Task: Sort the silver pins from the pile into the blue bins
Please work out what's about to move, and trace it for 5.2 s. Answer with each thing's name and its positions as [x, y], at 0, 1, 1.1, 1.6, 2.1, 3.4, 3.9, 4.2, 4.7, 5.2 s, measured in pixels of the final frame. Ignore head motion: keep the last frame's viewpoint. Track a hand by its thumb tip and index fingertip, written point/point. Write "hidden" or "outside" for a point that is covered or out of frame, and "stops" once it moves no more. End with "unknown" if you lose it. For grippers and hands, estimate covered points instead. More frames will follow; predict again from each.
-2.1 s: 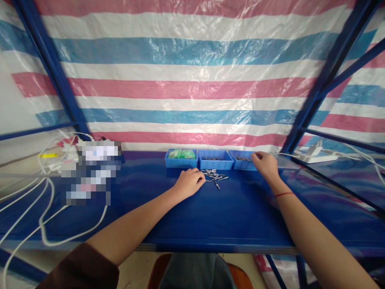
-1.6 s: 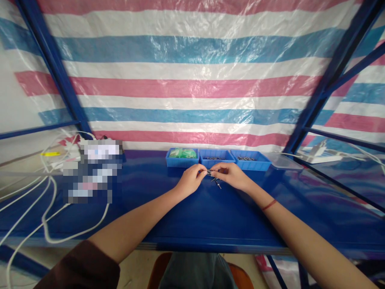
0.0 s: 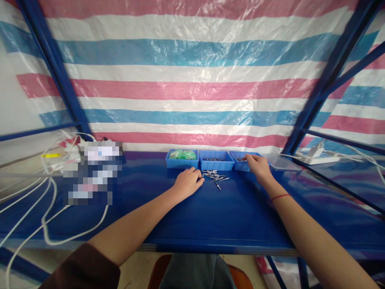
silver pin: hidden [210, 172] [209, 172] [209, 170] [215, 162] hidden hidden hidden hidden hidden
silver pin: hidden hidden hidden hidden hidden [209, 173] [210, 169] [209, 168] [209, 167] [247, 150]
left hand: [203, 179]/[200, 179] [208, 172]/[208, 171] [207, 171]/[208, 172] [205, 170]/[206, 171] [209, 176]/[210, 173] [206, 173]/[209, 174] [207, 171]/[208, 172] [206, 168]/[207, 168] [206, 168]/[207, 168] [219, 194]/[225, 186]

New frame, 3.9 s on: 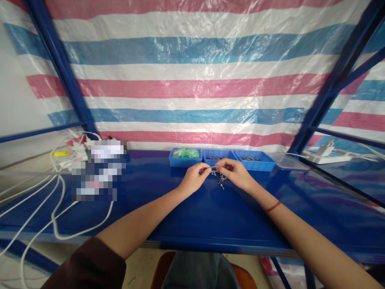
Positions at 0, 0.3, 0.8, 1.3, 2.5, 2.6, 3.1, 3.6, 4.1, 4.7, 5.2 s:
silver pin: [214, 168] [213, 167] [213, 165] [252, 149] hidden hidden hidden hidden hidden hidden hidden
silver pin: hidden hidden hidden hidden [214, 167] [215, 167] [215, 169] [215, 169] [226, 153] [246, 154] hidden
left hand: [211, 170]/[212, 171] [210, 167]/[211, 167] [210, 167]/[210, 167] [223, 193]/[229, 185] [211, 168]/[213, 168] [212, 169]/[213, 169] [216, 173]/[217, 172] [216, 173]/[218, 173] [215, 175]/[216, 169] [216, 183]/[219, 186] [211, 174]/[214, 177]
right hand: [216, 167]/[215, 169] [214, 170]/[214, 172] [215, 167]/[216, 168] [252, 153]/[251, 151] [217, 168]/[217, 170] [218, 167]/[217, 168] [216, 169]/[217, 171] [216, 169]/[216, 170] [230, 157]/[230, 160] [247, 155]/[245, 154] [215, 176]/[210, 176]

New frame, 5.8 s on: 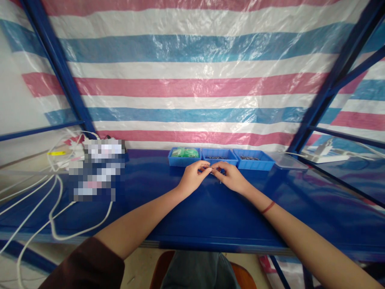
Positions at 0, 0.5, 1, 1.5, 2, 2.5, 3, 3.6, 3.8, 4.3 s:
silver pin: [211, 167] [211, 166] [211, 163] [253, 149] hidden hidden hidden hidden hidden hidden
silver pin: [228, 178] [228, 178] [228, 178] [228, 178] [228, 178] [227, 177] [217, 172] [217, 170] [217, 168] [237, 150]
left hand: [210, 169]/[211, 165] [210, 168]/[211, 168] [207, 165]/[208, 164] [213, 179]/[217, 171] [211, 179]/[214, 178] [212, 179]/[213, 177] [216, 174]/[216, 174] [213, 171]/[214, 171] [213, 170]/[213, 171] [211, 177]/[213, 172]
right hand: [212, 170]/[210, 172] [211, 171]/[210, 173] [216, 164]/[213, 165] [253, 151]/[254, 149] [234, 168]/[229, 169] [230, 177]/[228, 180] [219, 174]/[217, 176] [219, 172]/[219, 174] [220, 168]/[220, 169] [241, 152]/[241, 153]

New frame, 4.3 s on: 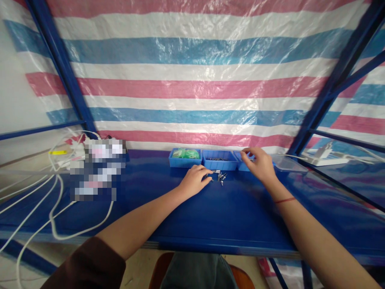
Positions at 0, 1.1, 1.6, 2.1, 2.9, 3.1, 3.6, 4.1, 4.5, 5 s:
silver pin: hidden [214, 171] [214, 168] [214, 167] [236, 152] [251, 151] hidden hidden hidden hidden
left hand: [211, 179]/[213, 174] [212, 173]/[215, 175] [212, 171]/[212, 166] [211, 168]/[210, 168] [207, 173]/[209, 170] [205, 177]/[207, 172] [208, 176]/[211, 179] [213, 175]/[215, 174] stops
right hand: [242, 154]/[241, 155] [215, 173]/[213, 174] [216, 168]/[216, 170] [215, 167]/[216, 170] [237, 155]/[235, 157] [254, 153]/[253, 153] [222, 177]/[219, 171] [221, 182]/[217, 175] [221, 177]/[221, 176] [222, 171]/[220, 172]

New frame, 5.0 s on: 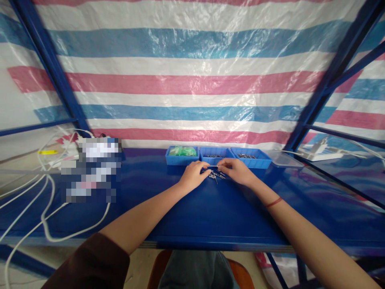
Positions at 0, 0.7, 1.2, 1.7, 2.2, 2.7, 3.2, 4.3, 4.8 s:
silver pin: [213, 166] [214, 166] [213, 160] [249, 156] hidden hidden hidden hidden hidden
silver pin: hidden hidden hidden [222, 175] [221, 175] [214, 170] [213, 169] hidden hidden
left hand: [210, 171]/[210, 167] [211, 166]/[211, 166] [210, 166]/[210, 166] [213, 176]/[211, 170] [211, 176]/[211, 173] stops
right hand: [219, 168]/[217, 169] [214, 168]/[214, 171] [216, 163]/[214, 165] [254, 151]/[255, 149] [221, 172]/[219, 172] [215, 169]/[215, 171] [213, 166]/[213, 168] unknown

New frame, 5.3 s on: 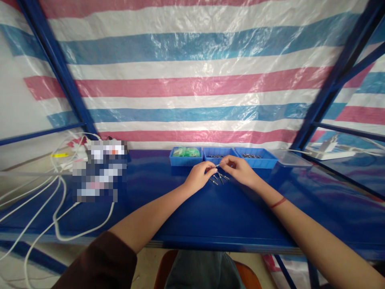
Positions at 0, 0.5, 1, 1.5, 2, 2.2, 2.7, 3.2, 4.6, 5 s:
silver pin: [218, 166] [217, 167] [233, 151] [258, 153] hidden hidden hidden hidden hidden hidden
silver pin: hidden hidden hidden hidden hidden [220, 172] [217, 168] [217, 164] [255, 156] hidden
left hand: [216, 169]/[217, 168] [215, 166]/[215, 167] [217, 173]/[217, 169] [220, 178]/[219, 178] [219, 184]/[217, 182] [219, 179]/[217, 178] [216, 166]/[218, 167] [213, 164]/[215, 167] [219, 178]/[222, 170] [221, 181]/[221, 181]
right hand: [221, 165]/[222, 167] [217, 169]/[218, 173] [236, 152]/[236, 155] [260, 152]/[261, 152] [237, 159]/[235, 161] [223, 171]/[221, 173] [217, 170]/[215, 173] [220, 165]/[219, 164] [257, 152]/[257, 154] [244, 154]/[243, 156]

